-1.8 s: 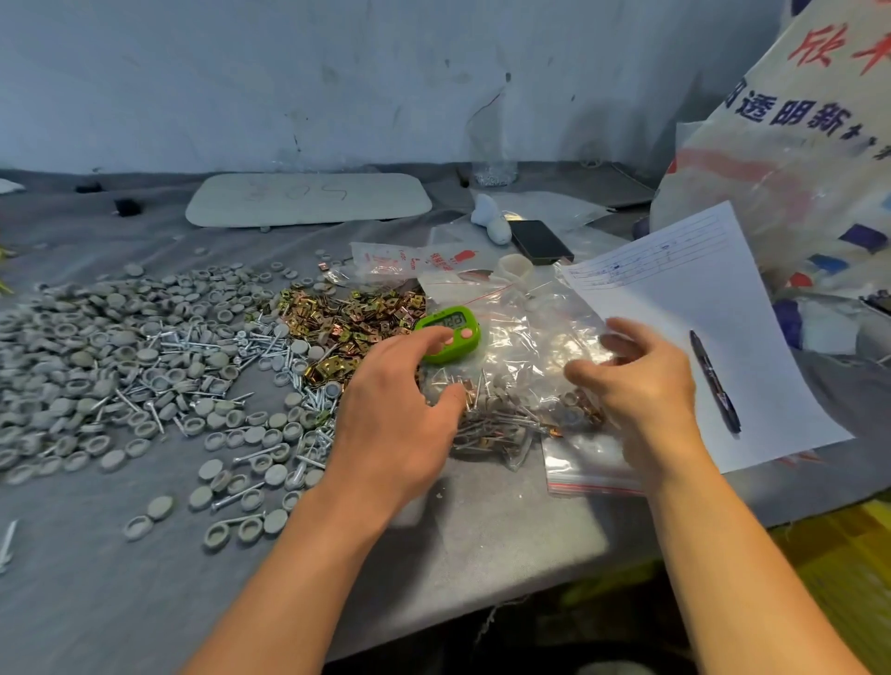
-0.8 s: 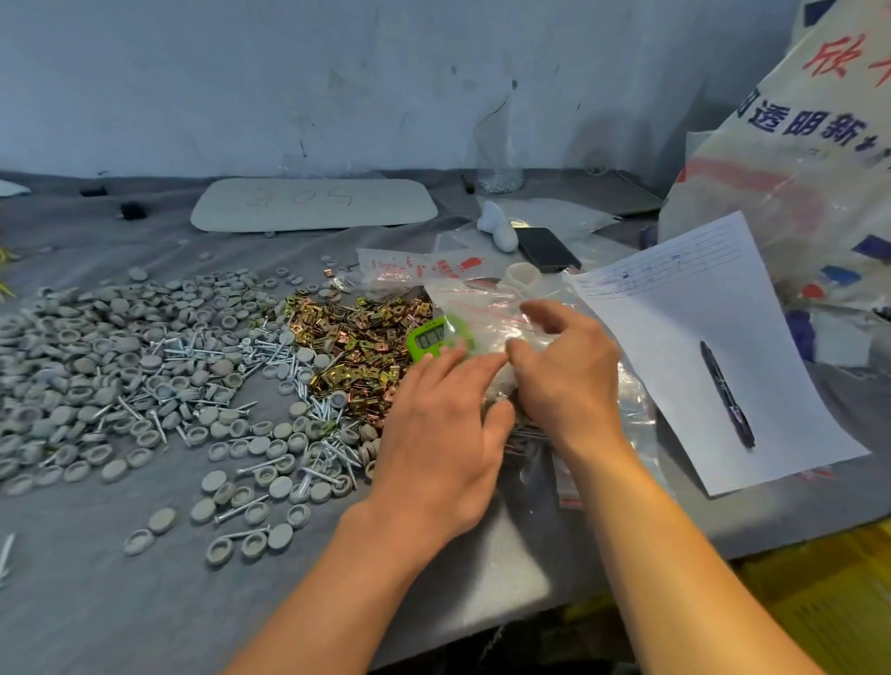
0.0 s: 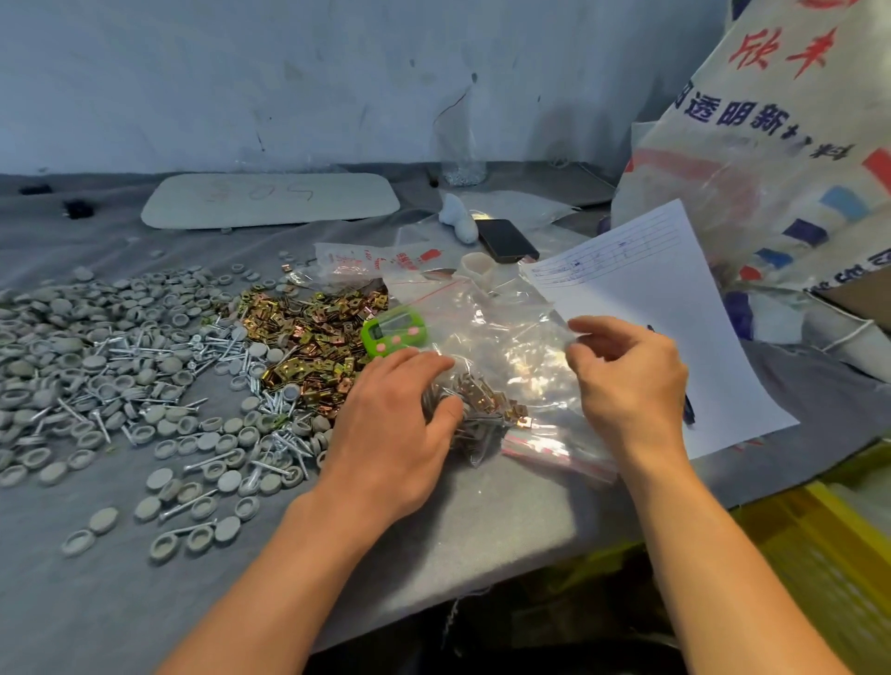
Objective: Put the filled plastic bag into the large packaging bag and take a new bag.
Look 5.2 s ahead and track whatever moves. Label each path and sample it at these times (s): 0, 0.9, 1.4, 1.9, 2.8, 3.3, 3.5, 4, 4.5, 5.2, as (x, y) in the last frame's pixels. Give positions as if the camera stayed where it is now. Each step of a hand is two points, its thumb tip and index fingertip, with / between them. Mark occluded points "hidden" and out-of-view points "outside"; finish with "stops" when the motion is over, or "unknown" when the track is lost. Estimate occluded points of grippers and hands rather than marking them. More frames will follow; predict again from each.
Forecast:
small clear bag filled with hardware: (480, 402) (470, 406) (464, 407) (473, 433) stops
small clear zip bag with red seal line: hidden (549, 435) (658, 338) (494, 290) (30, 400) (61, 448) (61, 453) (73, 456) (30, 406) (37, 390)
left hand: (457, 390)/(452, 348) (514, 451)/(520, 419) (558, 488)/(556, 463) (415, 368)/(441, 358) (58, 389)/(88, 392) (92, 435)/(71, 450) (75, 433)/(64, 435) (18, 426)/outside (110, 429)/(63, 415) (75, 428)/(66, 399)
right hand: (567, 342)/(567, 318) (569, 431)/(561, 435) (664, 337)/(661, 335) (529, 301)/(518, 291) (95, 389)/(59, 384) (85, 401)/(71, 453) (91, 405)/(91, 450) (119, 404)/(131, 438) (132, 398)/(115, 428) (92, 454)/(45, 451)

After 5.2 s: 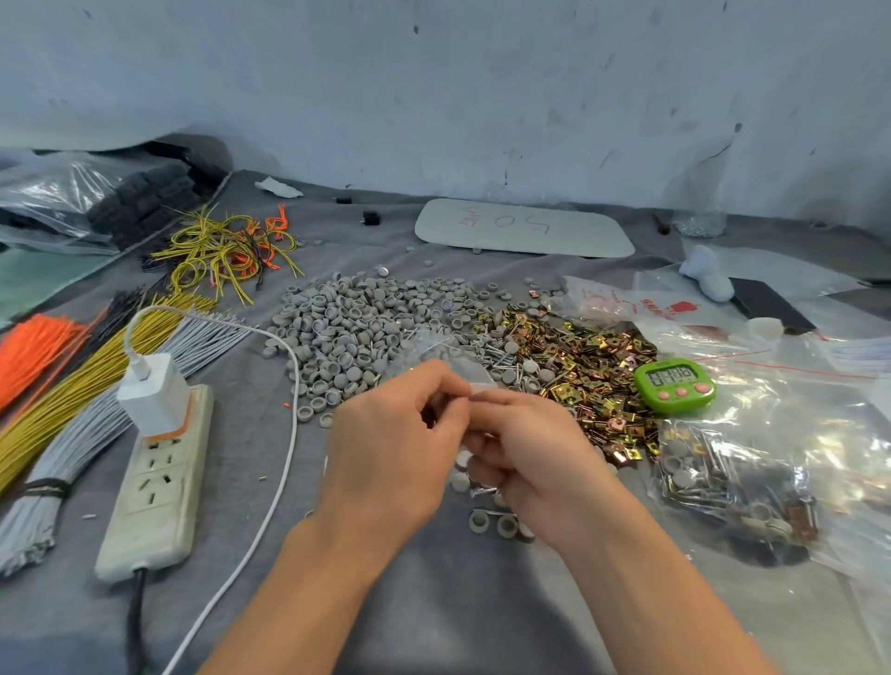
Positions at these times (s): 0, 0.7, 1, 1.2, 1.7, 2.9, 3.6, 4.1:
small clear zip bag with red seal line: (440, 362) (482, 360) (466, 406) (459, 402) (451, 430) (346, 367) (429, 406) (441, 406)
handful of grey plastic caps: hidden hidden hidden hidden hidden (398, 295) (526, 402) (551, 407)
left hand: (465, 399)/(466, 375) (502, 420)/(509, 424) (472, 438)/(487, 364) (429, 487)/(474, 358) (437, 441)/(441, 394) (360, 392)/(318, 349) (428, 433)/(407, 379) (443, 421)/(421, 380)
right hand: (449, 421)/(435, 410) (478, 404)/(478, 365) (465, 407)/(435, 405) (466, 433)/(424, 395) (477, 429)/(449, 415) (390, 295)/(394, 314) (533, 362)/(488, 360) (525, 402)/(506, 370)

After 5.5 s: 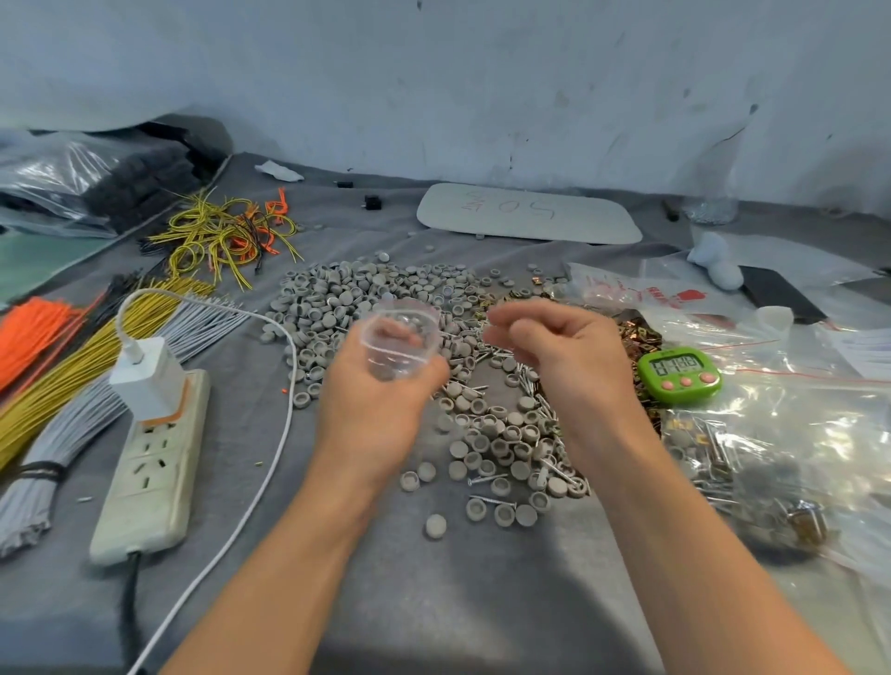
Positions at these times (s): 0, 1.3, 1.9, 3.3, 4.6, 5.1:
small clear zip bag with red seal line: (398, 344) (450, 394) (388, 338) (399, 347) (442, 357) (418, 363)
left hand: (447, 361)/(423, 338) (475, 415)/(460, 375) (431, 363)/(401, 320) (439, 363)/(430, 338) (450, 377)/(439, 332) (421, 375)/(410, 336)
right hand: (510, 328)/(487, 315) (459, 385)/(443, 366) (504, 434)/(486, 445) (558, 361)/(539, 335) (512, 363)/(513, 371) (540, 383)/(545, 377)

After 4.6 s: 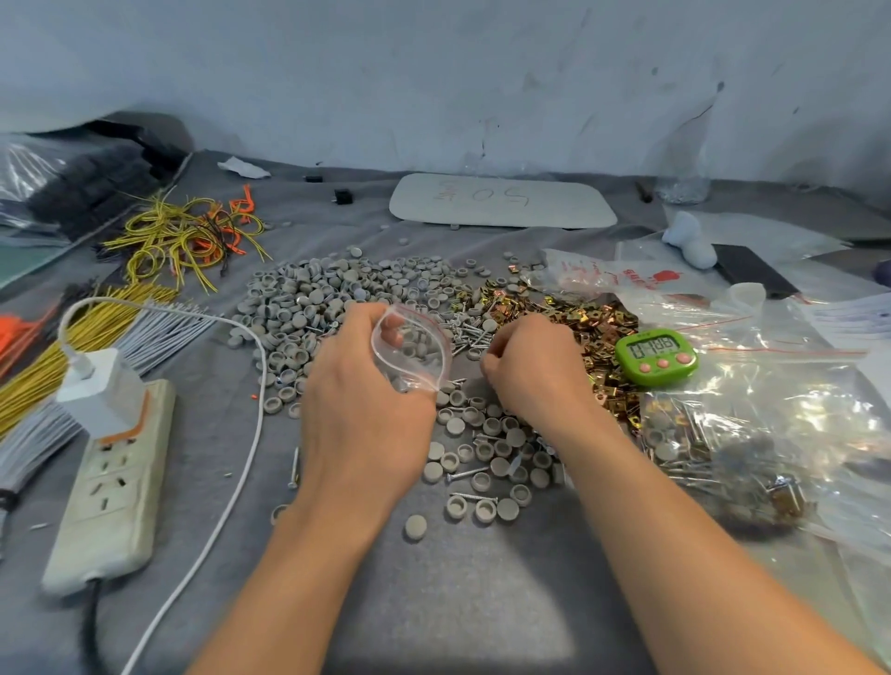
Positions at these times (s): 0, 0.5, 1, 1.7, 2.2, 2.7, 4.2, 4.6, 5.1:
small clear zip bag with red seal line: (409, 352) (385, 360) (383, 358) (405, 355) (408, 360) (447, 369) (402, 339) (427, 362) (445, 397)
left hand: (419, 373)/(404, 327) (389, 372)/(374, 333) (389, 374)/(374, 334) (411, 370)/(397, 331) (414, 382)/(402, 338) (458, 389)/(443, 341) (447, 353)/(423, 318) (451, 374)/(434, 335) (464, 400)/(466, 376)
right hand: (486, 354)/(487, 362) (516, 372)/(519, 366) (531, 377)/(532, 363) (519, 376)/(515, 381) (520, 385)/(516, 400) (504, 336)/(504, 347) (511, 402)/(508, 405) (517, 383)/(499, 367) (455, 392)/(430, 378)

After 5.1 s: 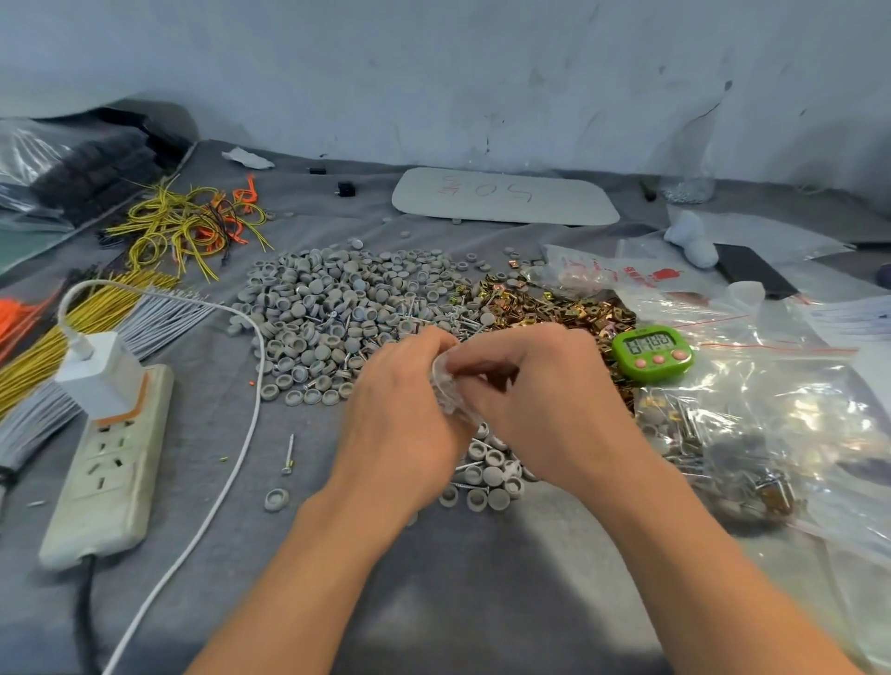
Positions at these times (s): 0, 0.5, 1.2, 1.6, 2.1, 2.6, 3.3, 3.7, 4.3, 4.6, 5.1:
small clear zip bag with red seal line: (448, 387) (411, 355) (416, 348) (394, 332) (414, 345) (414, 346) (433, 357) (433, 356) (427, 361) (424, 365) (411, 347)
silver screw: hidden hidden hidden hidden hidden hidden hidden hidden (480, 311) (421, 347) hidden
left hand: (468, 391)/(470, 367) (443, 332)/(443, 321) (457, 359)/(463, 311) (430, 356)/(417, 310) (444, 377)/(422, 305) (437, 372)/(433, 319) (444, 389)/(442, 324) (449, 385)/(444, 322) (445, 391)/(436, 323) (461, 390)/(450, 324) (425, 325)/(422, 288)
right hand: (459, 382)/(434, 367) (442, 407)/(437, 366) (450, 424)/(455, 415) (530, 361)/(508, 354) (516, 374)/(515, 372) (513, 344)/(516, 352) (542, 356)/(522, 359) (473, 368)/(487, 372) (479, 299)/(476, 312) (424, 350)/(418, 344) (431, 390)/(418, 374)

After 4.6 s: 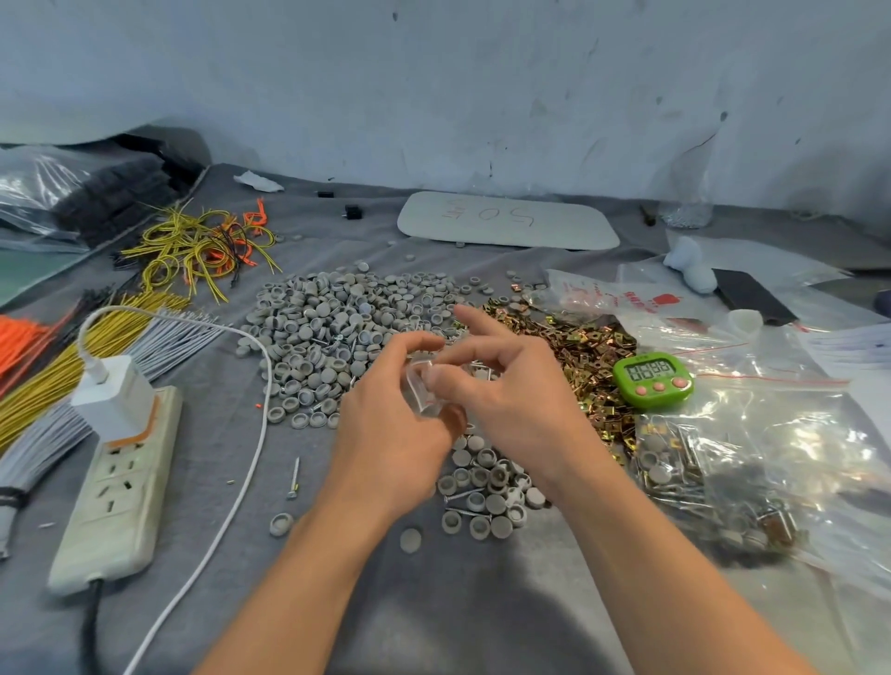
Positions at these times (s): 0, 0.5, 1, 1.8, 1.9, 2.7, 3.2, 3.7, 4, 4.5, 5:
small clear zip bag with red seal line: (425, 388) (412, 370) (425, 354) (434, 354) (428, 351) (497, 419) (466, 413) (373, 446) (373, 446) (373, 446) (479, 426)
left hand: (460, 412)/(450, 347) (426, 350)/(424, 313) (418, 334)/(430, 332) (439, 351)/(429, 341) (440, 353)/(424, 338) (521, 460)/(500, 411) (438, 432)/(445, 382) (535, 470)/(504, 329) (538, 405)/(527, 364) (532, 390)/(534, 352) (493, 479)/(475, 345)
right hand: (425, 373)/(419, 368) (431, 412)/(419, 395) (449, 380)/(443, 388) (448, 381)/(445, 361) (441, 382)/(427, 354) (463, 424)/(480, 346) (588, 420)/(548, 383) (593, 405)/(568, 398) (565, 394)/(554, 387) (544, 386)/(534, 395) (538, 396)/(535, 411)

